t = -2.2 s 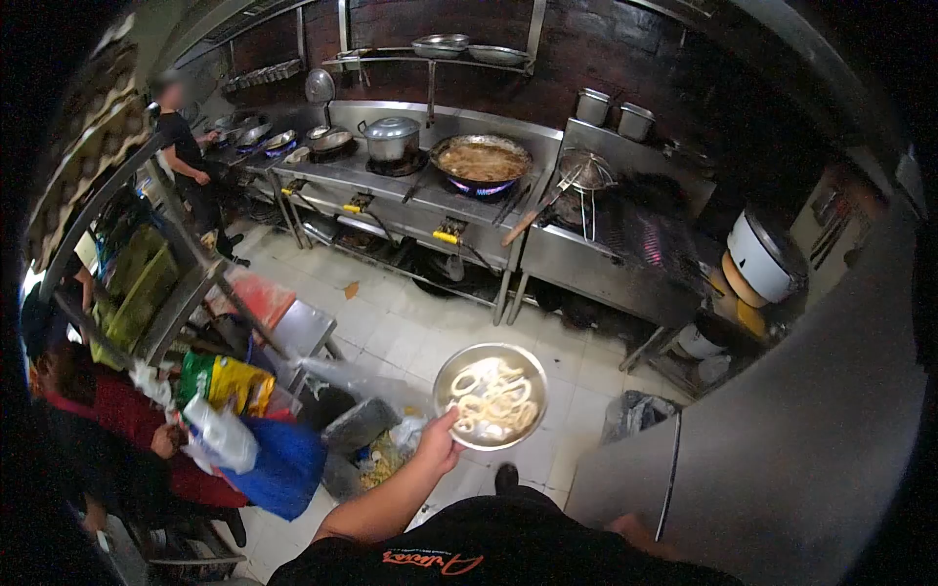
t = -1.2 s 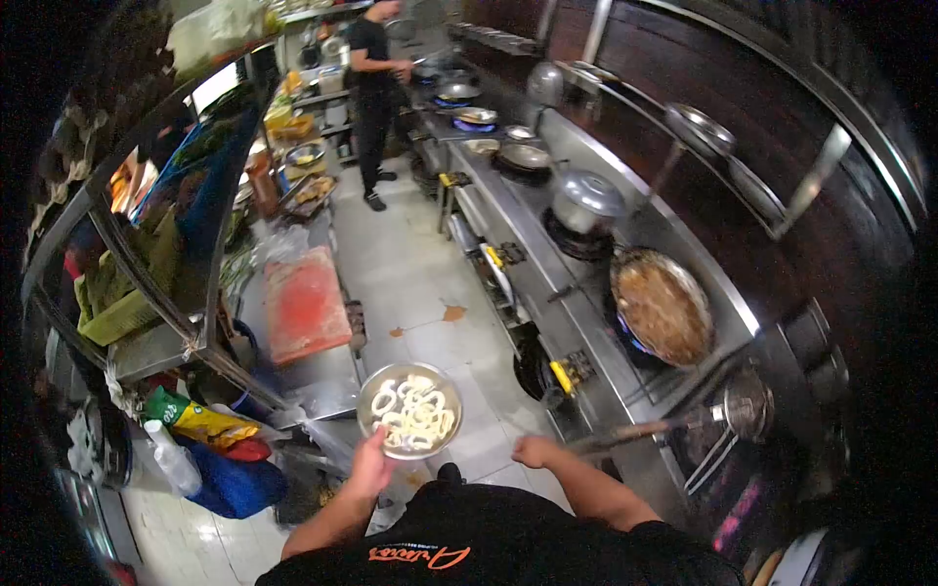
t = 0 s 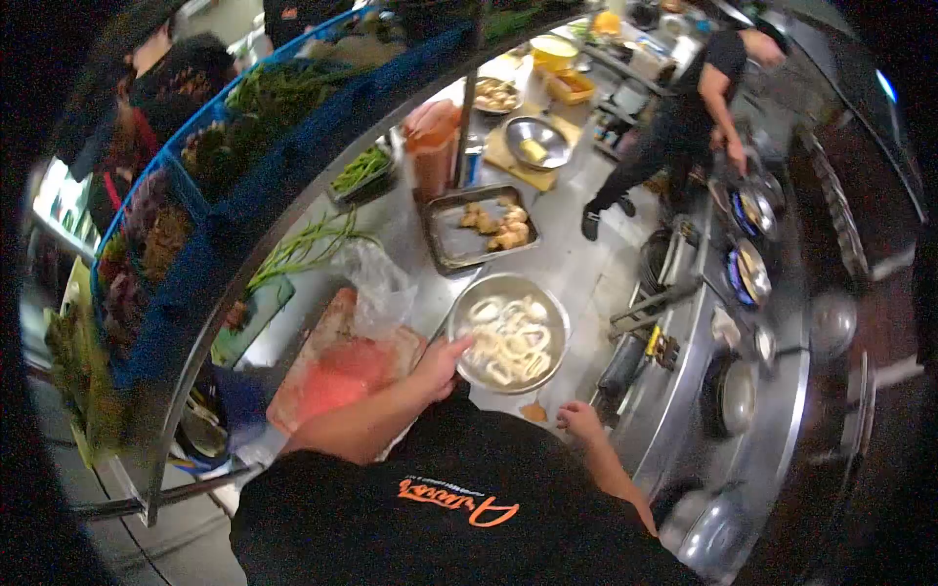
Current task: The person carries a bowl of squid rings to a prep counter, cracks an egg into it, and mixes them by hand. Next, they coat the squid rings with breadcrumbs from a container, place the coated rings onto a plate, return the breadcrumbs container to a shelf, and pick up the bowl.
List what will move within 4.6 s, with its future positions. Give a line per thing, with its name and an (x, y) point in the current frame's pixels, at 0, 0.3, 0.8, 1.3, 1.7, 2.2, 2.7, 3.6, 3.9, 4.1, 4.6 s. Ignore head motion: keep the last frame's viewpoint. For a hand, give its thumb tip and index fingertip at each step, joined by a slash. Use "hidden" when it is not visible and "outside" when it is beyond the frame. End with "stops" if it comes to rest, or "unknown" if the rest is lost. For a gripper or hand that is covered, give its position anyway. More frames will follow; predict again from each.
steel bowl of squid rings: (507, 333) (547, 257) (484, 253) (536, 196) (658, 182) (706, 185) (707, 176) (744, 180) (715, 174) (687, 179) (634, 206)
left hand: (470, 335)/(477, 330) (507, 257)/(515, 257) (459, 273)/(470, 268) (524, 193)/(531, 199) (646, 157)/(653, 170) (704, 159)/(704, 171) (710, 156)/(704, 164) (739, 155)/(737, 162) (704, 151)/(702, 159) (673, 155)/(672, 164) (617, 193)/(618, 198)
right hand: (559, 412)/(558, 409) (586, 344)/(583, 344) (570, 250)/(567, 253) (623, 175)/(620, 176) (699, 166)/(696, 161) (869, 227)/(869, 232) (857, 238)/(857, 239) (799, 160)/(799, 163) (728, 175)/(727, 163) (693, 187)/(689, 177) (641, 208)/(628, 193)

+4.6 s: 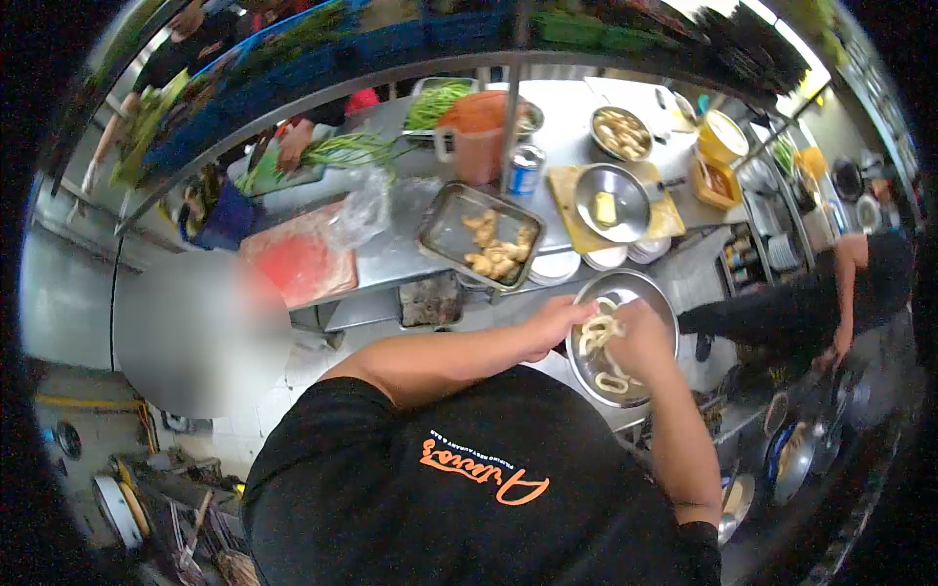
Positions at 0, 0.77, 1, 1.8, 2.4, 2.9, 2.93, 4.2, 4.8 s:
steel bowl of squid rings: (621, 337) (312, 267) (286, 277) (275, 253) stops
small clear plastic bag: (361, 209) (361, 209) (360, 198) (239, 271) (253, 296) (235, 337) (227, 336) (222, 325) hidden
large translucent plastic trash bag: hidden hidden hidden (243, 333) (243, 333) (256, 330) (249, 331) (198, 335) (223, 334)
left hand: (597, 304)/(603, 312) (266, 273)/(285, 271) (250, 292)/(257, 283) (216, 283)/(211, 262) (238, 304)/(242, 300) (229, 340)/(233, 338) (220, 339)/(223, 336) (156, 318)/(159, 321) (234, 357)/(247, 361)
right hand: (614, 343)/(619, 317) (287, 249)/(291, 225) (342, 240)/(353, 230) (220, 275)/(217, 264) (236, 271)/(245, 262) (217, 272)/(223, 265) (209, 280)/(214, 273) (208, 316)/(207, 310) (199, 317)/(202, 318)

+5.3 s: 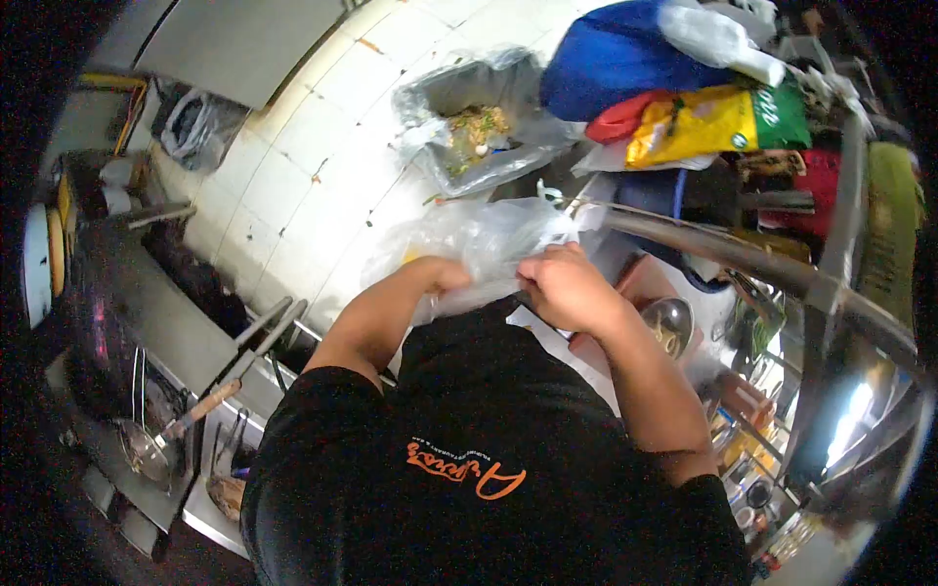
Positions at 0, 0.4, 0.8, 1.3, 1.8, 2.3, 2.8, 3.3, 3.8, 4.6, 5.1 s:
steel bowl of squid rings: (664, 331) (664, 331) (664, 331) (654, 347) (646, 334) (649, 339) (671, 352) (676, 364) (674, 360) (684, 374) (658, 354)
large translucent plastic trash bag: (466, 252) (452, 221) (455, 214) stops
white egg: hidden hidden hidden hidden hidden hidden hidden hidden hidden (688, 405) (699, 377)
metal tray of chicken pieces: hidden (693, 420) (693, 420) (693, 420) (692, 419) (718, 375) stops
left hand: (467, 292)/(470, 295) (422, 220)/(416, 191) (438, 230)/(422, 222) (628, 348)/(611, 340) (623, 328)/(615, 326) (631, 336)/(616, 335) (657, 421)/(670, 393) unknown
right hand: (529, 286)/(534, 286) (562, 315)/(570, 291) (638, 346)/(661, 332) (661, 343)/(665, 323) (699, 453)/(696, 450) (679, 427)/(684, 420) (664, 369)/(676, 353) (689, 384)/(694, 374) (672, 395)/(670, 389) (681, 407)/(694, 394) (694, 374)/(701, 367)

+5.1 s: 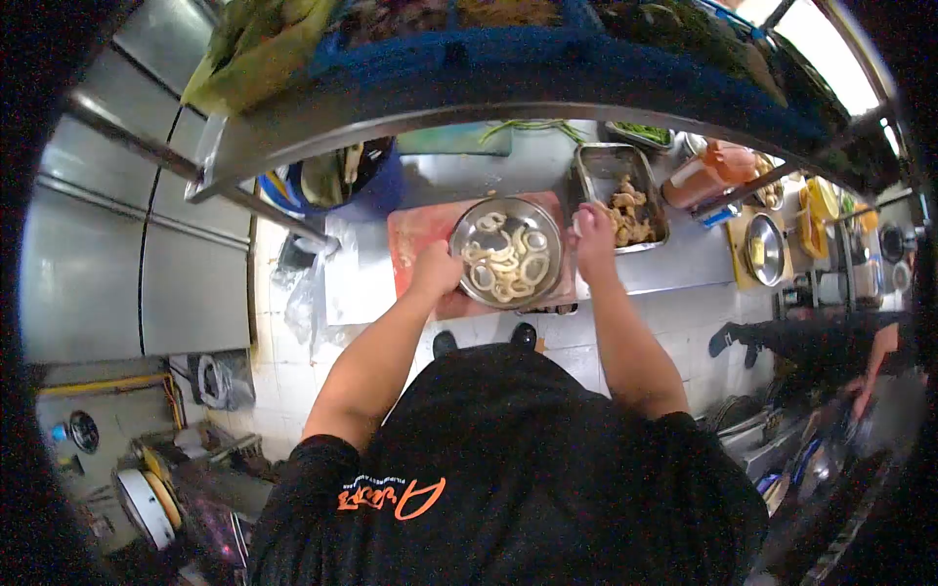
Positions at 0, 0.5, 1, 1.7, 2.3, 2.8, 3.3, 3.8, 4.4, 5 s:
white egg: (583, 221) (548, 222) (507, 212) (282, 284) hidden hidden hidden hidden hidden hidden
left hand: (458, 258)/(449, 255) (449, 259)/(435, 258) (402, 290)/(392, 285) (293, 272)/(284, 268) (384, 311)/(382, 308) (396, 328)/(389, 322) (397, 327)/(391, 318) (396, 326)/(393, 319) (452, 310)/(449, 300) (577, 315)/(563, 302)
right hand: (569, 226)/(574, 213) (536, 233)/(541, 203) (501, 227)/(506, 192) (423, 283)/(419, 250) (485, 266)/(496, 237) (484, 252)/(482, 238) (491, 266)/(482, 235) (477, 263)/(477, 242) (504, 242)/(506, 231) (676, 232)/(676, 234)

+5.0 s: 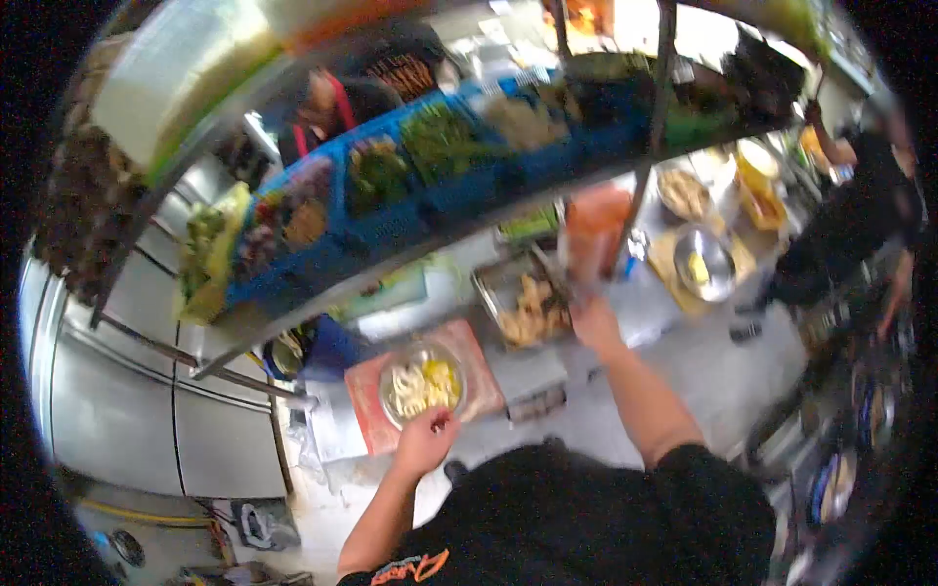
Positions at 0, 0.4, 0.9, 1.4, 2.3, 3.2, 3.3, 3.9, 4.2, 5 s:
clear plastic tub of white breading: outside outside outside (245, 150) (307, 516) (353, 438) (355, 434) (365, 420) stops
left hand: (454, 423)/(445, 415) (346, 202)/(312, 130) unknown
right hand: (570, 310)/(578, 310) (570, 327)/(576, 327) (641, 344)/(640, 338) (552, 343)/(552, 332) (471, 338)/(479, 330) (382, 429)/(368, 399) (365, 415)/(364, 386) (429, 342)/(435, 319) (460, 366)/(445, 337) (468, 366)/(452, 344)

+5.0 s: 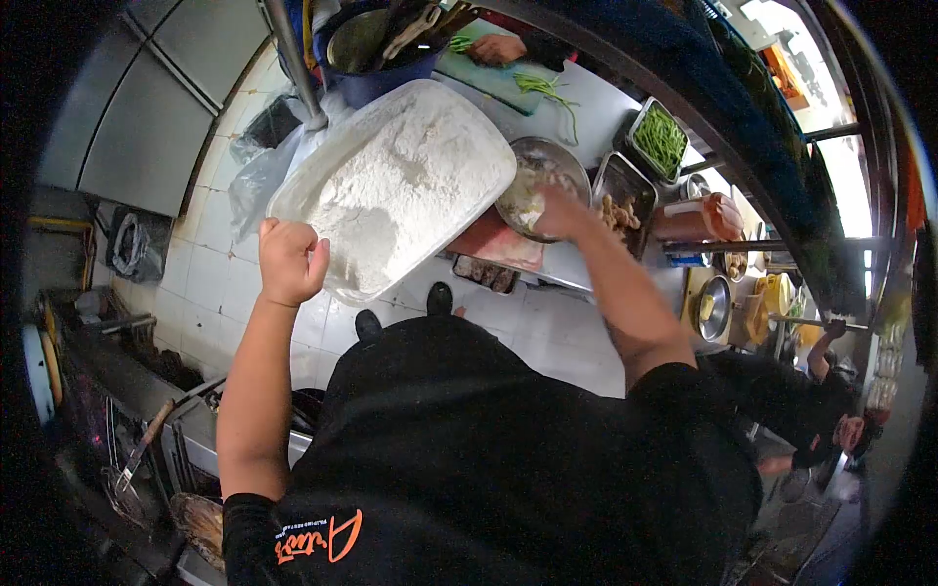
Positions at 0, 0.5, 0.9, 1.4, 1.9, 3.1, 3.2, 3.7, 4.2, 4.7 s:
clear plastic tub of white breading: (393, 188) (359, 209) (379, 192) (394, 179) stops
right hand: (540, 214)/(537, 181) (521, 199)/(525, 173) (516, 192)/(522, 168) (537, 202)/(545, 176) (519, 185)/(539, 160) (541, 173)/(550, 155) (534, 178)/(546, 156) (516, 179)/(531, 163) (523, 206)/(535, 174) (537, 183)/(549, 165)

